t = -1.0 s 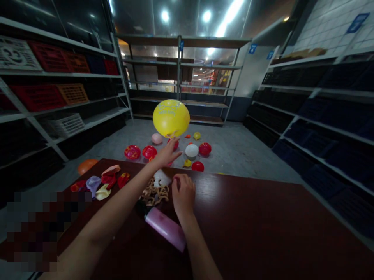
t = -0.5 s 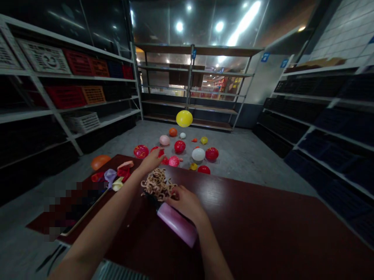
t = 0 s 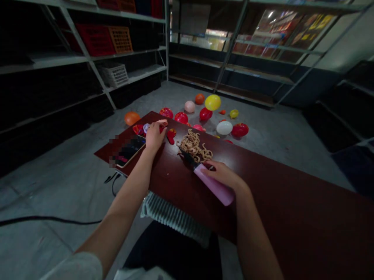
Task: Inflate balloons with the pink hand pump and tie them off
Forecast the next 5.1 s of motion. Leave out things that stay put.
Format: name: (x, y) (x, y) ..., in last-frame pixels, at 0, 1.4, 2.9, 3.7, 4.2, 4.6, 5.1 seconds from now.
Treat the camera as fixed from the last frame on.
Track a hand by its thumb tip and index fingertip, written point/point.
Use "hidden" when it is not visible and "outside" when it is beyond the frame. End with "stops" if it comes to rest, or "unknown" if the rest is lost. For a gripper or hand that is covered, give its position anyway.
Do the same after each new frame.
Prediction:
pink hand pump: (213, 184) (214, 175) (226, 178) stops
red balloon with gold print: (171, 135) (177, 128) (188, 125) (196, 126) (197, 126) (203, 129) (205, 129)
left hand: (166, 130)/(166, 128) (175, 132)/(178, 124) (195, 124)/(196, 122) (205, 128)/(204, 127) (207, 129)/(206, 127) (211, 133)/(213, 134) (211, 132)/(216, 137)
right hand: (201, 170)/(200, 167) (208, 155)/(199, 162) (223, 158)/(205, 164) (223, 158)/(206, 163) (225, 157)/(206, 162) (223, 157)/(207, 160) (224, 157)/(209, 162)

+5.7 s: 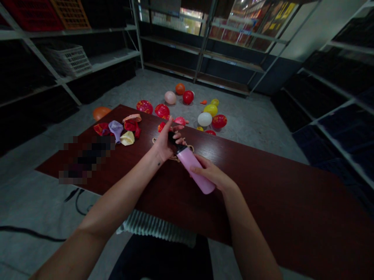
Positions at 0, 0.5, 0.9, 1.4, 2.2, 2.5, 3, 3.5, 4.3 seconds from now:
pink hand pump: (195, 170) (188, 168) (184, 157) (198, 151) (199, 152) (191, 154) (189, 148) (207, 147) (194, 152)
red balloon with gold print: (162, 127) (155, 128) (135, 123) (108, 119) (130, 125) (139, 127) (131, 124) (108, 121) (133, 129)
left hand: (172, 114)/(182, 127) (169, 119)/(169, 126) (151, 116)/(156, 115) (123, 108)/(134, 117) unknown
right hand: (188, 167)/(185, 155) (184, 170)/(182, 151) (188, 169)/(187, 147) (205, 158)/(204, 145) (205, 158)/(206, 147) (197, 163)/(198, 153) (195, 156)/(197, 145) (213, 152)/(215, 142) (202, 159)/(205, 154)

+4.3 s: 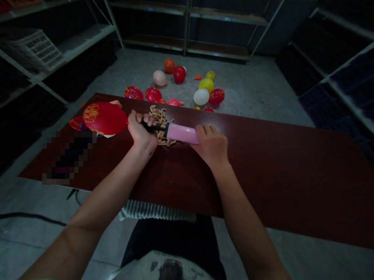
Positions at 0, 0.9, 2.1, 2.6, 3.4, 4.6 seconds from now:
pink hand pump: (183, 134) (189, 129) (176, 134) (189, 131) (195, 130) (195, 129)
red balloon with gold print: (105, 117) (72, 126) (91, 117) (68, 122) (94, 119) (67, 120)
left hand: (135, 111)/(138, 122) (85, 107)/(101, 115) (113, 100)/(131, 119) (98, 105)/(106, 117) (126, 107)/(130, 121) (102, 106)/(108, 116)
right hand: (194, 140)/(196, 133) (200, 131)/(202, 121) (183, 139)/(188, 130) (198, 134)/(202, 123) (207, 133)/(206, 123) (205, 132)/(206, 121)

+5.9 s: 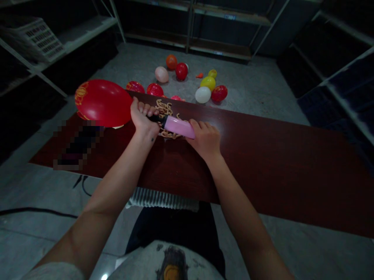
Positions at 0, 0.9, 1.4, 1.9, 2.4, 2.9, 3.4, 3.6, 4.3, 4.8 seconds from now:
pink hand pump: (181, 128) (204, 120) (195, 125) (187, 127) (194, 124) (206, 124) (186, 131) (184, 130) (201, 125) (202, 125)
red balloon with gold print: (104, 103) (78, 112) (88, 109) (105, 105) (86, 107) (69, 106) (103, 105) (105, 103) (75, 104) (71, 105)
left hand: (135, 96)/(140, 111) (102, 97)/(115, 106) (114, 95)/(128, 107) (135, 96)/(146, 113) (119, 95)/(128, 106) (105, 91)/(118, 105) (140, 99)/(144, 113) (141, 99)/(145, 113) (119, 95)/(122, 107) (111, 93)/(119, 106)
right hand: (188, 135)/(190, 122) (214, 125)/(215, 112) (202, 130)/(205, 118) (189, 134)/(196, 123) (201, 128)/(205, 118) (213, 128)/(217, 119) (196, 138)/(199, 131) (190, 138)/(195, 132) (207, 129)/(212, 120) (210, 130)/(212, 124)

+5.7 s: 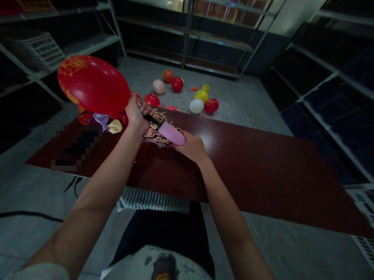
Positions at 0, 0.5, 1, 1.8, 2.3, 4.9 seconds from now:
pink hand pump: (172, 134) (174, 129) (183, 129) (179, 129) (177, 127) (180, 128)
red balloon with gold print: (95, 85) outside outside (128, 15) outside (151, 22)
left hand: (133, 90)/(137, 105) (88, 3)/(109, 35) (179, 35)/(174, 56) (161, 63)/(162, 75) outside (173, 72)/(171, 82)
right hand: (173, 145)/(176, 132) (170, 141)/(174, 133) (175, 136)/(178, 135) (173, 137)/(176, 134) (171, 135)/(175, 131) (174, 133)/(178, 132)

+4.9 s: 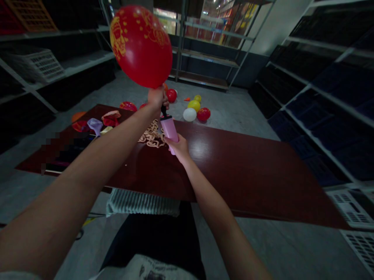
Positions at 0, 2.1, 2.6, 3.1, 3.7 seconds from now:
red balloon with gold print: (141, 47) (102, 10) (143, 1) (165, 48) (119, 29)
left hand: (162, 85)/(160, 93) (149, 59)/(147, 68) (165, 4)/(164, 30) (186, 84)/(183, 96) (153, 69)/(151, 80)

